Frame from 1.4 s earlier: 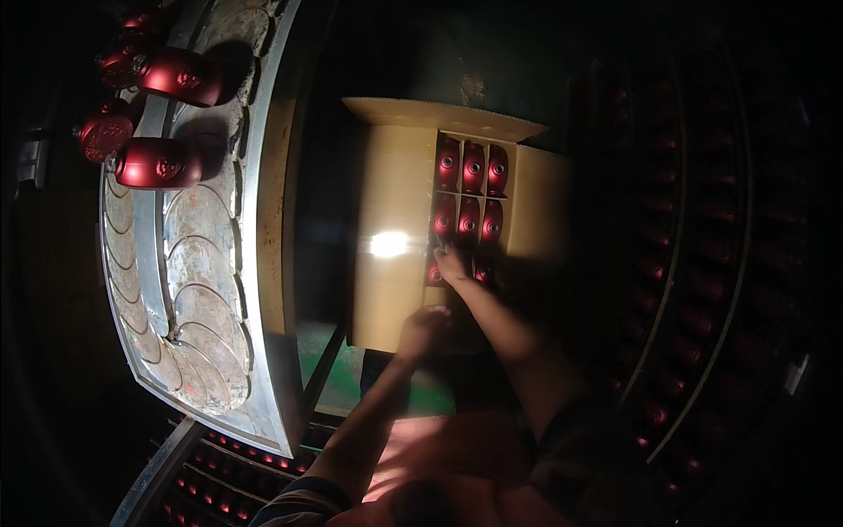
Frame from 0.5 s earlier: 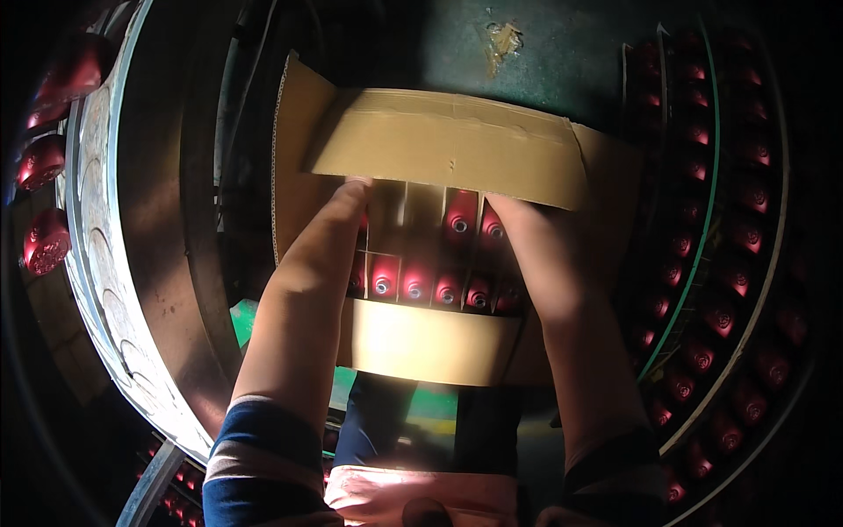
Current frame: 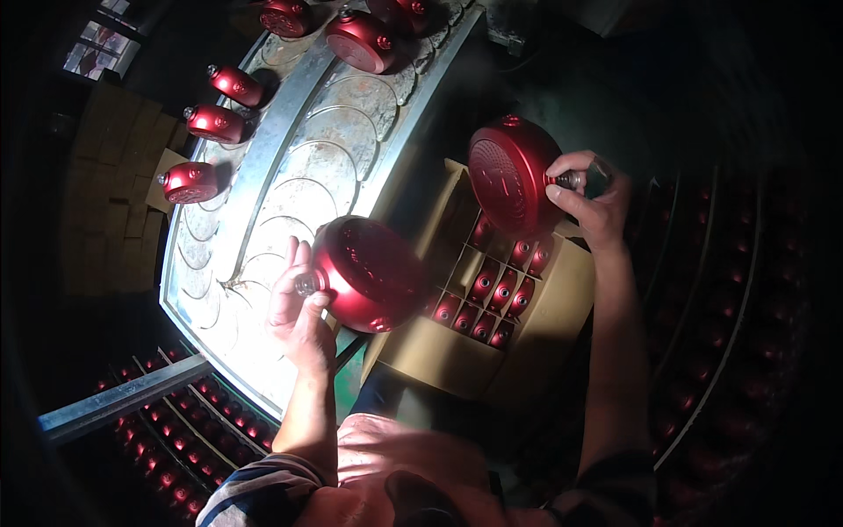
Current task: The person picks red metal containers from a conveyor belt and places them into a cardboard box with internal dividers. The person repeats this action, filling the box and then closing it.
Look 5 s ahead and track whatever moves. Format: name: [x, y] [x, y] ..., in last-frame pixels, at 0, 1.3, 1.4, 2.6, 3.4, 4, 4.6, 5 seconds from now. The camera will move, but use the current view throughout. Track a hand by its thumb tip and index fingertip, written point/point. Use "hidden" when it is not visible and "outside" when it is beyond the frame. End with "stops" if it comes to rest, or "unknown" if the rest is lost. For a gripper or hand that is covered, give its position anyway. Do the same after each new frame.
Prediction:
cardboard box with dividers: [485, 290] [485, 290] [485, 290] [485, 290] [485, 290] [485, 290] [485, 290] [489, 269]
small green cutter: [593, 178] [521, 224] [522, 225] [518, 158] [549, 233] [552, 139] [429, 38] [491, 193]
round red bottle: hidden [480, 204] [481, 206] [310, 113] hidden hidden hidden hidden
round red bottle: hidden [519, 225] [520, 225] [349, 64] hidden hidden hidden hidden
round red bottle: hidden [444, 194] [444, 194] hidden [447, 192] [341, 229] [319, 90] hidden
round red bottle: [542, 233] [542, 233] [542, 233] hidden [540, 235] [476, 137] [364, 43] hidden
left hand: [320, 290]/[304, 260] [481, 213]/[487, 200] [481, 215]/[488, 203] [410, 226]/[413, 210] [444, 199]/[448, 186] [319, 238]/[295, 209] [340, 116]/[326, 99] [461, 296]/[458, 299]
right hand: [543, 188]/[546, 176] [513, 231]/[519, 227] [516, 232]/[521, 228] [495, 152]/[487, 146] [535, 236]/[540, 235] [507, 150]/[509, 140] [412, 54]/[415, 41] [499, 334]/[493, 336]

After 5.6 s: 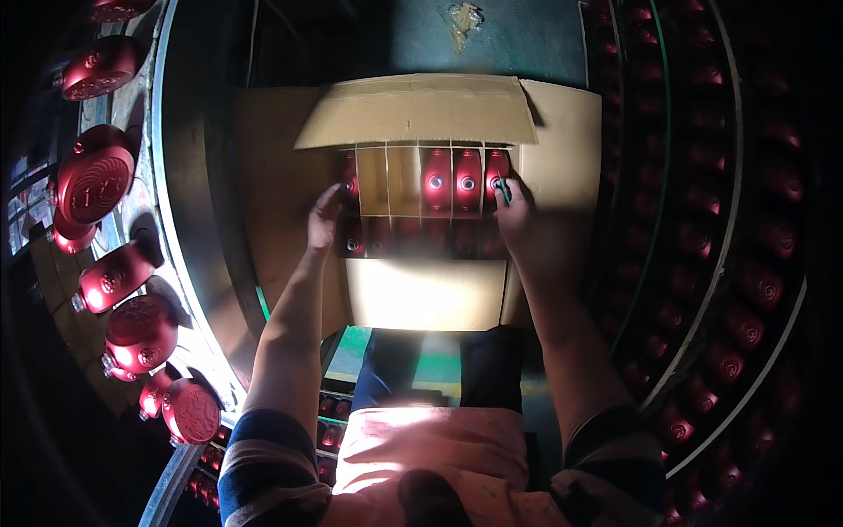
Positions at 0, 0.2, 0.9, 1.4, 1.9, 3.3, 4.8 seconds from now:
cardboard box with dividers: [421, 208] [440, 217] [440, 217] [440, 217] [440, 217] [436, 213] [407, 252]
small green cutter: [503, 191] [499, 189] [562, 273] [128, 265] [99, 151] [502, 201] [502, 179]
round red bottle: [349, 180] [348, 187] [322, 315] [244, 507] [95, 230] hidden hidden
round red bottle: [497, 178] [494, 190] [493, 287] [142, 346] [108, 208] hidden hidden
round red bottle: [436, 180] [436, 180] [436, 180] [436, 180] [436, 180] [436, 180] [412, 261]
round red bottle: [466, 180] [466, 180] [466, 180] [466, 180] [466, 180] [466, 180] [495, 176]
left hand: [332, 206]/[329, 186] [350, 194]/[349, 177] [316, 340]/[305, 331] [246, 512]/[219, 503] [74, 237]/[72, 234] [341, 282]/[319, 266] [427, 291]/[416, 270]
right hand: [494, 192]/[501, 180] [490, 192]/[496, 182] [520, 276]/[520, 269] [159, 299]/[148, 293] [108, 183]/[100, 141] [491, 204]/[489, 195] [498, 184]/[499, 177]

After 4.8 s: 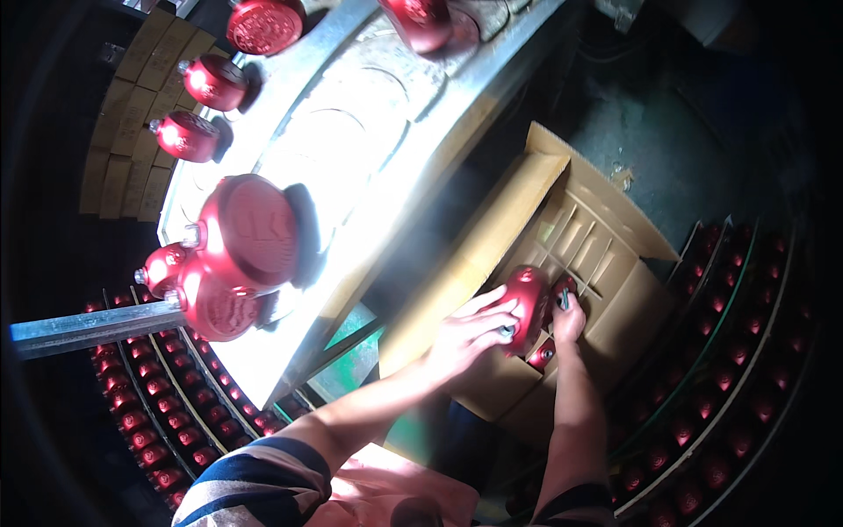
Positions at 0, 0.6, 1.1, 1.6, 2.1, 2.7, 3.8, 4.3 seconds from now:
cardboard box with dividers: [540, 290] [540, 290] [540, 290] [519, 277] [522, 296] stops
small green cutter: [564, 300] outside outside [523, 351] [487, 326] [549, 367] [522, 223] [500, 354]
round red bottle: [523, 308] [363, 69] outside hidden hidden hidden hidden hidden
round red bottle: [564, 295] [464, 9] outside hidden hidden hidden hidden hidden
round red bottle: [450, 278] [450, 278] [450, 278] [450, 278] [450, 280] [463, 306] [354, 45] hidden
round red bottle: [490, 311] [490, 311] [490, 311] [490, 311] [492, 313] [519, 351] [410, 1] hidden
left hand: [503, 340]/[513, 318] [341, 48]/[332, 34] [417, 92]/[419, 58] [412, 257]/[416, 249] [436, 284]/[447, 274] [449, 328]/[459, 315] [370, 215]/[383, 192] [464, 306]/[466, 295]
right hand: [558, 302]/[563, 298] outside outside [514, 353]/[513, 349] [486, 327]/[488, 320] [527, 360]/[532, 357] [502, 226]/[496, 212] [498, 360]/[499, 361]

